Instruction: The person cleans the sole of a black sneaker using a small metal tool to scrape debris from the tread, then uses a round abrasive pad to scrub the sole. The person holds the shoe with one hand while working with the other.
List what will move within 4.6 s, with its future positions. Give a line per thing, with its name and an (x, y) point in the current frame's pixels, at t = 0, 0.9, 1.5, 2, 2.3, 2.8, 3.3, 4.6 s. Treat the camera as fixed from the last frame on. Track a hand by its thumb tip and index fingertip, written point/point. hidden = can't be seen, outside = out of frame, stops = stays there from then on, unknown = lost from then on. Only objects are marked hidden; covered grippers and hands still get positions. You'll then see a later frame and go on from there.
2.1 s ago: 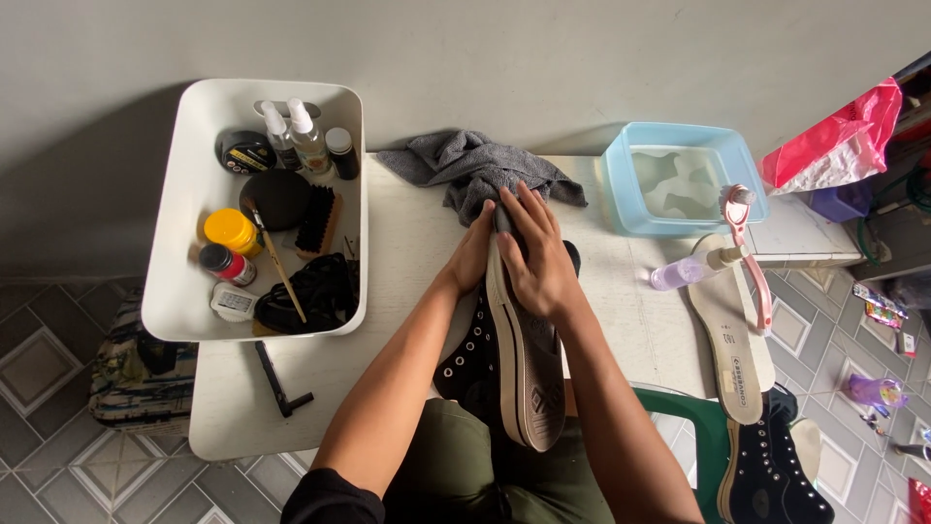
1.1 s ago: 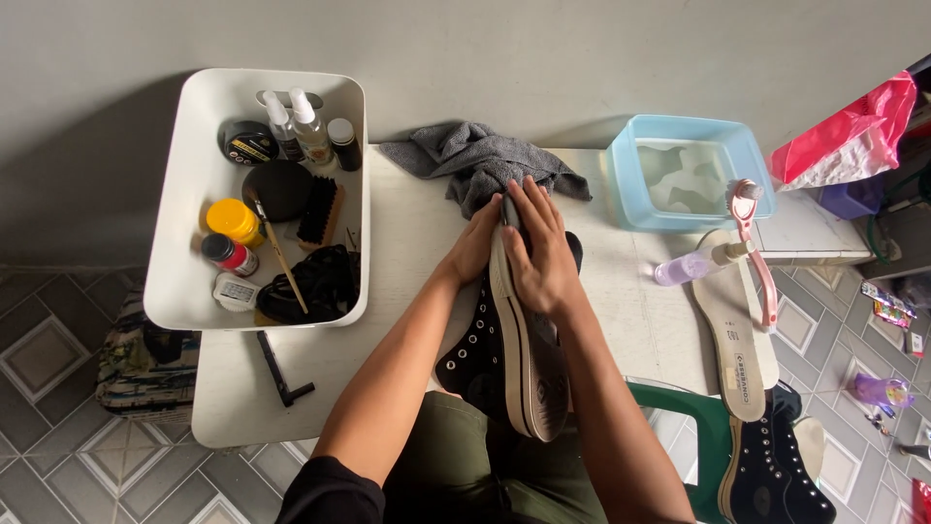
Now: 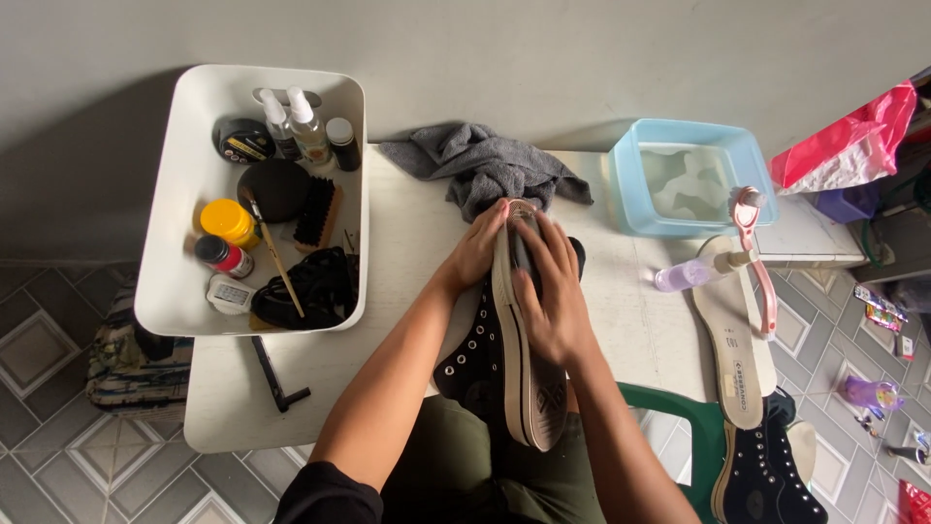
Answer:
round dark abrasive pad: (527, 253) (535, 271) (519, 245) (536, 414) (528, 281) (544, 378) (587, 427) (536, 404)
left hand: (499, 208)/(516, 204) (496, 231)/(501, 206) (512, 195)/(540, 193) (492, 214)/(516, 213) (496, 208)/(524, 212) (503, 208)/(544, 223) (492, 218)/(502, 196) (501, 207)/(535, 211)
right hand: (520, 273)/(517, 225) (524, 283)/(531, 236) (503, 256)/(509, 209) (516, 452)/(524, 393) (513, 306)/(517, 255) (528, 407)/(533, 353) (589, 460)/(594, 401) (518, 420)/(520, 369)

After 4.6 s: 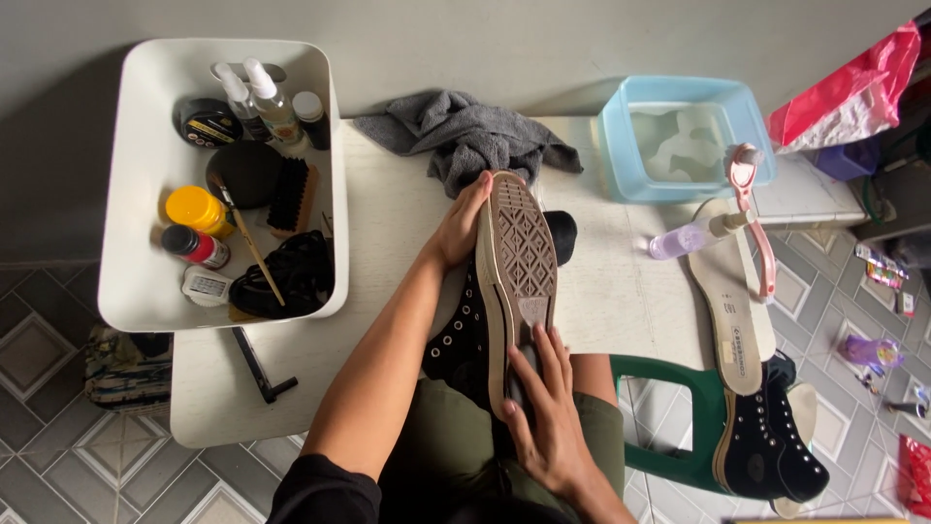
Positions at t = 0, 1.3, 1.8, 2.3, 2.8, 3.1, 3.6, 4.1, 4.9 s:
round dark abrasive pad: (525, 381) (572, 387) (532, 361) (495, 173) (523, 346) (526, 387) (503, 190) (534, 241) (494, 289)
left hand: (483, 180)/(520, 183) (483, 192)/(494, 166) (489, 188)/(502, 172) (490, 172)/(514, 156) (488, 178)/(523, 181) (486, 183)/(505, 171) (483, 165)/(521, 157) (483, 184)/(511, 190) (489, 176)/(523, 182)
right hand: (508, 399)/(508, 347) (585, 387)/(577, 358) (522, 370)/(529, 325) (467, 178)/(472, 132) (511, 372)/(512, 304) (515, 406)/(519, 350) (493, 198)/(489, 153) (528, 251)/(534, 199) (475, 298)/(477, 243)

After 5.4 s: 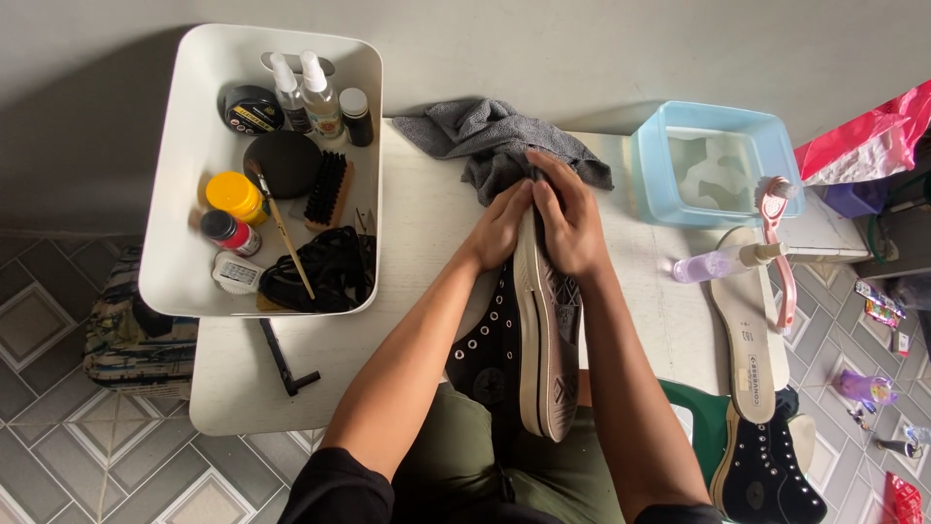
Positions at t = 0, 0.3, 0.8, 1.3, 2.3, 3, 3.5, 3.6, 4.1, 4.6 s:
round dark abrasive pad: (544, 185) (563, 291) (553, 354) (545, 190) (549, 353) (551, 218) (560, 396) (559, 384) (549, 200) (563, 356)
left hand: (529, 178)/(561, 182) (535, 185)/(567, 196) (518, 194)/(536, 180) (521, 178)/(555, 173) (528, 185)/(563, 196) (525, 185)/(552, 178) (528, 188)/(564, 200) (529, 186)/(564, 197) (526, 180)/(553, 177) (530, 186)/(566, 197)
right hand: (541, 182)/(526, 153) (560, 306)/(565, 250) (543, 383)/(545, 332) (535, 197)/(523, 155) (538, 378)/(540, 326) (540, 221)/(541, 183) (545, 423)/(552, 363) (544, 411)/(545, 356) (538, 207)/(534, 163) (554, 385)/(557, 326)

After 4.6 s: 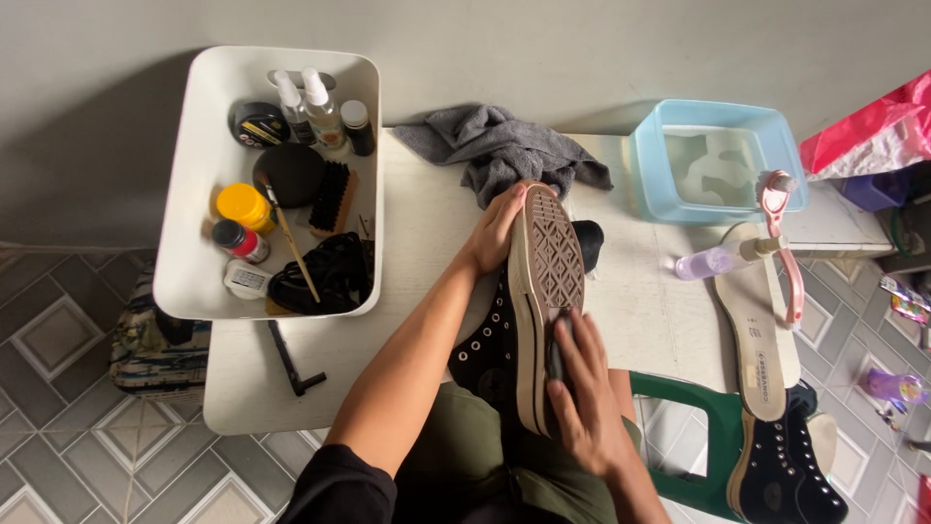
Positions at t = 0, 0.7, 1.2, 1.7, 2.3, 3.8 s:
round dark abrasive pad: (561, 355) (545, 221) (562, 286) (573, 415) (602, 347) (586, 336)
right hand: (553, 385)/(555, 325) (538, 229)/(541, 208) (551, 296)/(551, 275) (553, 440)/(565, 416) (597, 357)/(591, 341) (559, 326)/(553, 318)

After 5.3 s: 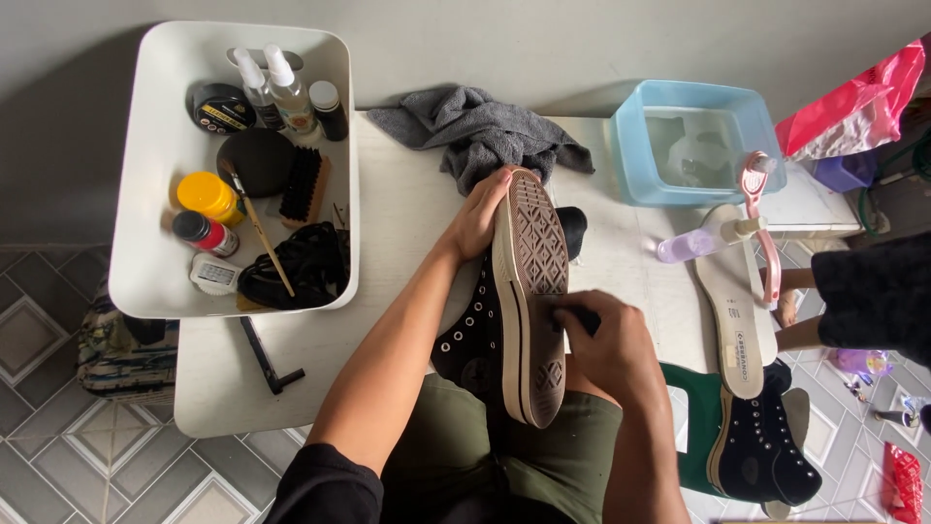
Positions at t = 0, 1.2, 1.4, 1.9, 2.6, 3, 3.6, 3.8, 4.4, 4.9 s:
round dark abrasive pad: (579, 320) (555, 286) (542, 383) (516, 197) (555, 329) (529, 309) (525, 191) (535, 262) (521, 305) (518, 162)
left hand: (508, 171)/(544, 181) (507, 170)/(540, 178) (507, 170)/(544, 183) (500, 161)/(537, 166) (505, 170)/(543, 181) (503, 166)/(540, 176) (513, 167)/(536, 156) (507, 169)/(543, 178) (500, 168)/(535, 185) (513, 161)/(532, 155)
right hand: (559, 315)/(553, 302) (540, 298)/(551, 242) (525, 409)/(535, 345) (515, 207)/(500, 169) (543, 345)/(550, 288) (513, 336)/(520, 274) (506, 202)/(508, 153) (522, 281)/(530, 221) (508, 326)/(508, 273) (523, 155)/(502, 137)

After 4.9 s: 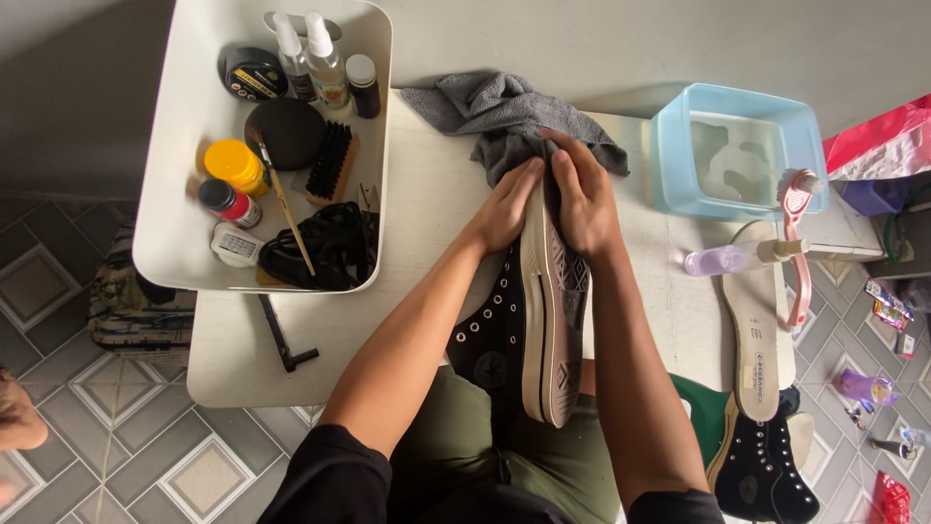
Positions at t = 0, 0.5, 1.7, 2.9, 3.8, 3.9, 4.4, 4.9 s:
black high-top sneaker: (532, 298) (532, 297) (530, 301) (522, 296) (553, 310) stops
round dark abrasive pad: (553, 157) (571, 300) (563, 207) hidden (575, 346) (564, 307) (551, 169) (557, 192)
left hand: (547, 156)/(566, 150) (542, 159)/(574, 182) (542, 163)/(572, 165) (519, 163)/(546, 168) (524, 337)/(525, 284) (523, 343)/(527, 290) (516, 342)/(521, 283) (581, 419)/(531, 330)
right hand: (560, 151)/(539, 130) (563, 319)/(575, 262) (549, 214)/(554, 169) (579, 453)/(577, 418) (557, 366)/(586, 308) (548, 326)/(573, 271) (537, 165)/(534, 144) (545, 192)/(545, 159)

